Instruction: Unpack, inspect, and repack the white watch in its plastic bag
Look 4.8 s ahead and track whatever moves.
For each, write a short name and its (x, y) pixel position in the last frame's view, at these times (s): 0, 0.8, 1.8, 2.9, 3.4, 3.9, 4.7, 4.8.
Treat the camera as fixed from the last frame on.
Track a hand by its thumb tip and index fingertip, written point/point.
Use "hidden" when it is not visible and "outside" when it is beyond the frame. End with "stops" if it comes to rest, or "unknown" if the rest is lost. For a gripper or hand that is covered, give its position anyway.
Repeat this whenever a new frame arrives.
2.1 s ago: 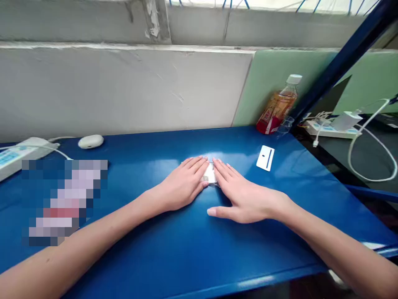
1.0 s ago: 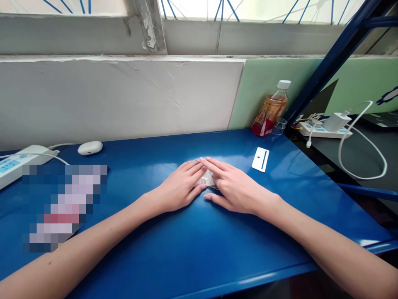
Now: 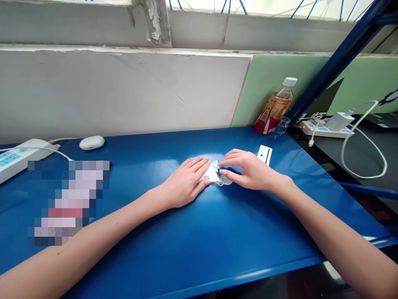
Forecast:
clear plastic bag with white label: (211, 173) (212, 174) (211, 173) (209, 174) (206, 173) stops
left hand: (211, 182)/(214, 166) (210, 182)/(213, 165) (210, 182)/(212, 164) (209, 187)/(213, 163) (209, 186)/(204, 160) (196, 194)/(197, 162) (196, 191)/(202, 165) (195, 185)/(201, 167)
right hand: (222, 174)/(216, 170) (229, 179)/(209, 159) (223, 169)/(215, 160) (224, 166)/(213, 160) (217, 183)/(211, 166) (219, 185)/(213, 163) (225, 165)/(213, 160) (228, 163)/(215, 158)

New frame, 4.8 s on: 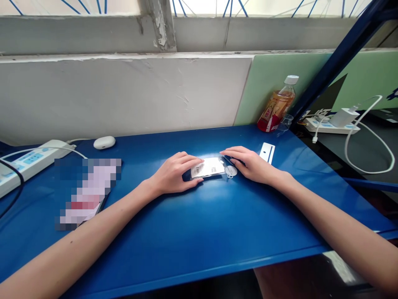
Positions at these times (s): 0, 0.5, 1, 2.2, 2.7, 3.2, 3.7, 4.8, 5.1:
clear plastic bag with white label: (208, 168) (212, 160) (216, 176) stops
white wristwatch: hidden (216, 158) (217, 173) (215, 170) stops
left hand: (201, 180)/(205, 163) (193, 171)/(203, 165) (211, 195)/(210, 152) (213, 195)/(206, 160) (212, 191)/(208, 160) (213, 193)/(207, 160) (213, 193)/(209, 160) (213, 189)/(209, 160) (212, 189)/(208, 159)
right hand: (232, 159)/(219, 155) (231, 156)/(227, 155) (219, 157)/(217, 156) (227, 194)/(219, 153) (228, 192)/(219, 155) (228, 194)/(219, 153) (230, 194)/(219, 157) (228, 190)/(220, 155) (227, 190)/(221, 155)

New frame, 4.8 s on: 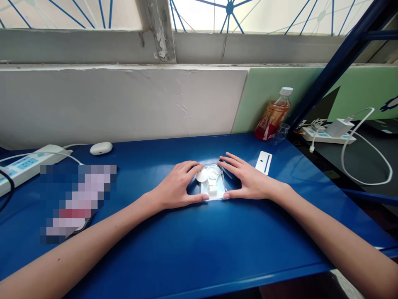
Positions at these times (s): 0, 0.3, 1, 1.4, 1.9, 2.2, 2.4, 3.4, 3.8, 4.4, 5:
left hand: (208, 199)/(206, 168) (208, 199)/(205, 168) (208, 199)/(205, 168) (201, 191)/(206, 164) (207, 195)/(204, 170) (205, 193)/(206, 169) (206, 194)/(204, 169) (206, 194)/(204, 169) (208, 198)/(203, 171) stops
right hand: (224, 201)/(217, 164) (223, 200)/(218, 164) (224, 200)/(217, 161) (224, 189)/(220, 173) (229, 189)/(220, 165) (228, 193)/(220, 165) (228, 194)/(221, 167) stops

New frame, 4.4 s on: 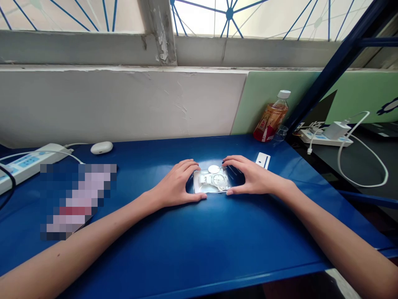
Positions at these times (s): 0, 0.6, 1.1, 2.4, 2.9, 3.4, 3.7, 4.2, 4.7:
left hand: (206, 200)/(202, 172) (205, 199)/(206, 173) (196, 183)/(203, 175) (207, 198)/(208, 172) (207, 197)/(207, 173) (207, 197)/(208, 173) (206, 196)/(206, 173) (206, 194)/(208, 167) (203, 192)/(209, 169)
right hand: (228, 196)/(222, 168) (227, 196)/(221, 169) (225, 190)/(215, 181) (224, 200)/(214, 169) (224, 197)/(215, 174) (223, 197)/(216, 172) (225, 191)/(219, 172) (226, 180)/(217, 173) (228, 180)/(217, 175)

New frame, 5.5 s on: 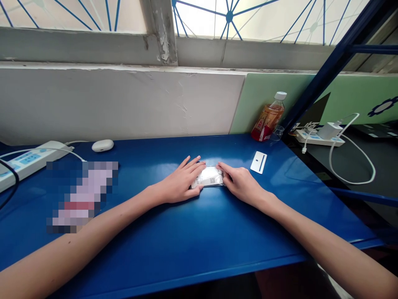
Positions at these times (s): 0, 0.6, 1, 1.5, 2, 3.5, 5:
clear plastic bag with white label: (208, 177) (209, 177) (207, 176) (208, 175) (207, 175) (209, 178) (195, 171)
white wristwatch: hidden hidden hidden (221, 174) (226, 173) (245, 161) (210, 163)
left hand: (201, 187)/(208, 168) (198, 184)/(206, 167) (206, 185)/(205, 166) (206, 184)/(206, 166) (206, 186)/(206, 165) (207, 187)/(206, 162) (217, 170)/(229, 184)
right hand: (225, 175)/(216, 170) (225, 175)/(223, 176) (221, 181)/(215, 171) (223, 176)/(218, 172) (225, 182)/(219, 170) (239, 144)/(234, 136) (208, 141)/(189, 148)

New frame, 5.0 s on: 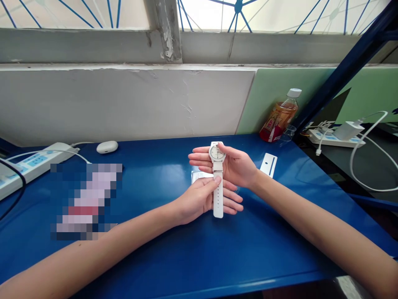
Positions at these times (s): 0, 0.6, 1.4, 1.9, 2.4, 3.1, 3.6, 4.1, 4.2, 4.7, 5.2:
white wristwatch: (218, 167) (217, 166) (219, 166) (220, 166) (211, 157) (209, 162) (213, 156) (213, 158) (214, 159) (213, 162) (213, 163)
left hand: (225, 175)/(238, 190) (226, 177)/(237, 187) (228, 177)/(239, 188) (229, 177)/(240, 188) (219, 169)/(233, 178) (217, 170)/(227, 180) (220, 169)/(229, 178) (219, 165)/(230, 175) (220, 165)/(233, 179) (225, 176)/(234, 182) (223, 178)/(237, 185)
right hand: (215, 143)/(195, 151) (218, 137)/(195, 149) (221, 136)/(196, 149) (223, 136)/(198, 147) (214, 129)/(189, 142) (214, 134)/(189, 142) (217, 132)/(194, 139) (216, 129)/(211, 136) (214, 130)/(203, 135) (209, 140)/(191, 140) (218, 128)/(190, 142)

